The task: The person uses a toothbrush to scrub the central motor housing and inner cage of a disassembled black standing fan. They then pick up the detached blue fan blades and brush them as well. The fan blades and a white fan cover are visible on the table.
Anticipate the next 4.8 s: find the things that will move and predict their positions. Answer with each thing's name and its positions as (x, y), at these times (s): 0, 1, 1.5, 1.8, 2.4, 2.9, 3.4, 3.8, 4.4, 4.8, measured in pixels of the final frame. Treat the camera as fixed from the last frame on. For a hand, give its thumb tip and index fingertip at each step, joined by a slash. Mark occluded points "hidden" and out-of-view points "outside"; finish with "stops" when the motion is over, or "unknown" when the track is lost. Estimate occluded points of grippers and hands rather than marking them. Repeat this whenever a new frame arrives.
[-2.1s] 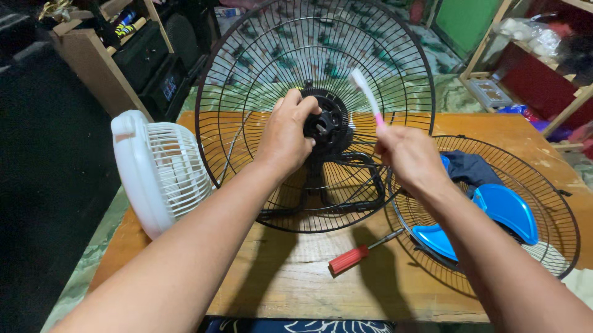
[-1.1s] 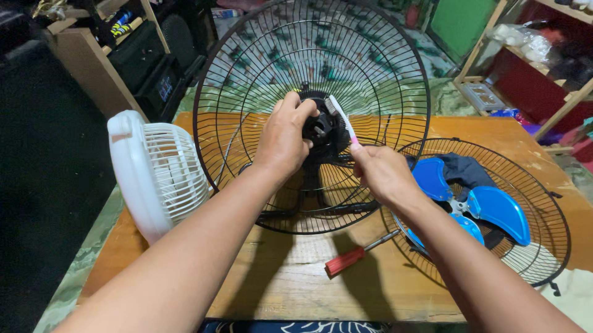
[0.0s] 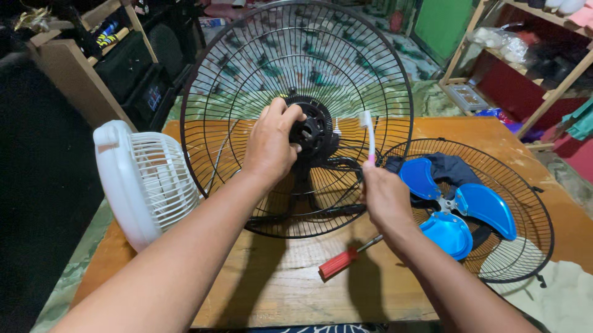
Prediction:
pink and white toothbrush: (372, 146) (369, 159) (368, 148) (376, 140) (372, 137) (363, 127) (347, 146) (359, 143) (360, 142) (351, 152)
right hand: (368, 163)/(364, 190) (359, 172)/(354, 193) (358, 163)/(353, 185) (368, 154)/(363, 175) (364, 154)/(363, 174) (355, 142)/(351, 169) (344, 163)/(344, 186) (352, 159)/(352, 185) (358, 161)/(358, 187) (350, 170)/(351, 196)

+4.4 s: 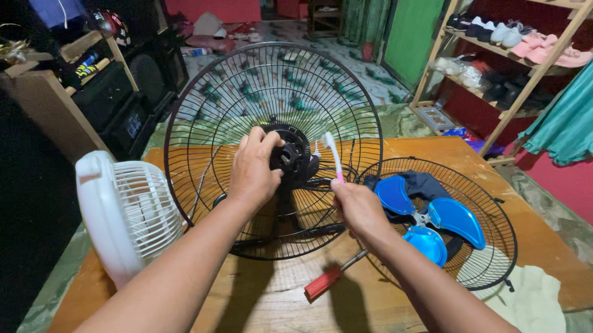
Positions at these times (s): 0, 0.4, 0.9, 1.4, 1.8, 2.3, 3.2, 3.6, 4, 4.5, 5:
pink and white toothbrush: (337, 165) (329, 175) (342, 164) (352, 162) (329, 175) (344, 150) (314, 156) (318, 134) (327, 102) (323, 130) (315, 146)
right hand: (336, 183)/(338, 207) (329, 192)/(332, 217) (339, 181)/(338, 205) (347, 176)/(346, 201) (330, 188)/(330, 215) (343, 166)/(341, 192) (321, 171)/(329, 196) (321, 150)/(328, 168) (334, 121)/(336, 142) (329, 149)/(337, 168) (322, 166)/(330, 190)

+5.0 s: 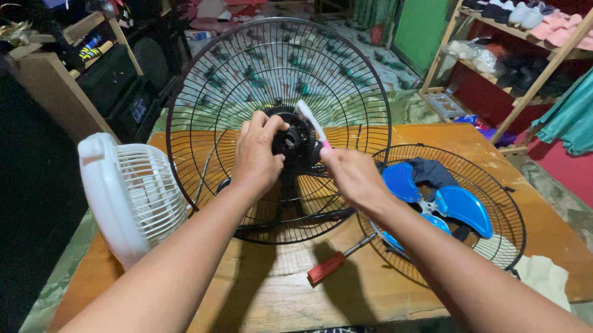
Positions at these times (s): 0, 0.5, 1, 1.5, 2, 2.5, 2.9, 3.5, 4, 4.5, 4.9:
pink and white toothbrush: (319, 131) (314, 150) (314, 144) (314, 140) (305, 91) (291, 96) (301, 133) (284, 121) (258, 132) (247, 136) (286, 128)
left hand: (281, 160)/(284, 131) (281, 162)/(282, 133) (279, 161)/(282, 131) (281, 162)/(284, 132) (231, 134)/(216, 86) (203, 144)/(205, 128) (199, 143)/(198, 123) (203, 145)/(199, 125) (205, 147)/(200, 126) (206, 146)/(202, 127) (202, 148)/(206, 131)
right hand: (326, 151)/(334, 176) (320, 165)/(330, 192) (317, 158)/(322, 176) (317, 154)/(325, 175) (314, 105)/(321, 115) (306, 112)/(315, 125) (314, 139)/(327, 157) (300, 126)/(318, 140) (284, 133)/(296, 135) (278, 130)/(292, 136) (313, 126)/(329, 128)

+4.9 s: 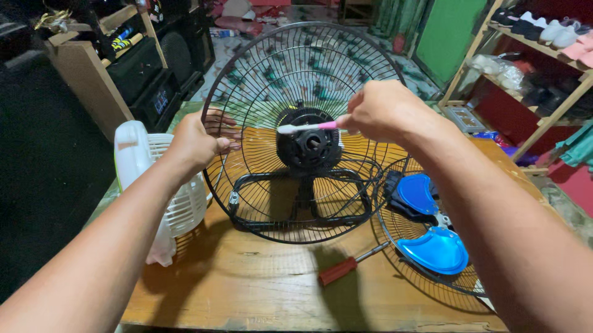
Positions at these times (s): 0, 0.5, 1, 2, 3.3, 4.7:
pink and white toothbrush: (313, 127) (312, 135) (312, 138) (318, 141) (319, 205) (300, 167)
right hand: (340, 126)/(356, 129) (337, 133)/(352, 130) (334, 135)/(350, 126) (336, 138)/(355, 134) (341, 205)/(354, 203) (328, 171)/(339, 177)

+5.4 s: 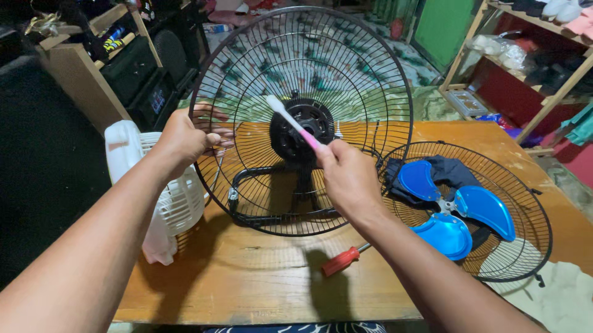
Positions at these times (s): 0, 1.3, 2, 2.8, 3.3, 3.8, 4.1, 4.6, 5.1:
pink and white toothbrush: (297, 127) (385, 126) (354, 164) (367, 161) (358, 167) (366, 172) (397, 181) (398, 185) (386, 177)
left hand: (218, 138)/(225, 118) (278, 142)/(288, 99) (295, 152)/(314, 117) (306, 152)/(310, 121) (312, 150)/(311, 123) (309, 150)/(310, 122) stops
right hand: (321, 147)/(325, 164) (389, 150)/(384, 175) (359, 184)/(362, 209) (369, 184)/(367, 209) (374, 185)/(370, 208) (381, 191)/(380, 216) (412, 193)/(422, 210) (415, 193)/(428, 198) (406, 188)/(414, 200)

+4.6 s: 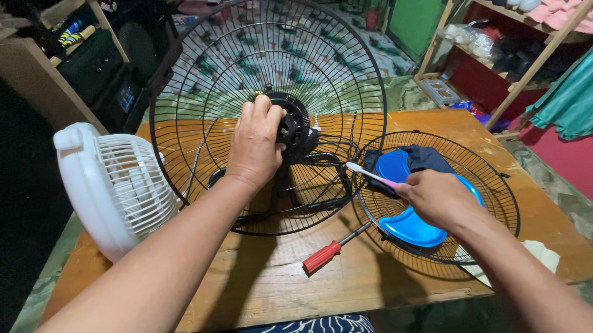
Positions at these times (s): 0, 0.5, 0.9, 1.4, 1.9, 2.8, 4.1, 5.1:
pink and white toothbrush: (377, 178) (365, 170) (342, 172) (353, 181) (356, 207) (309, 207) (415, 200) (465, 204)
right hand: (394, 185)/(406, 189) (385, 181)/(393, 191) (367, 181)/(374, 195) (376, 187)/(389, 201) (376, 212)/(393, 224) (324, 215)/(336, 225) (400, 230)/(413, 247) (445, 217)/(450, 219)

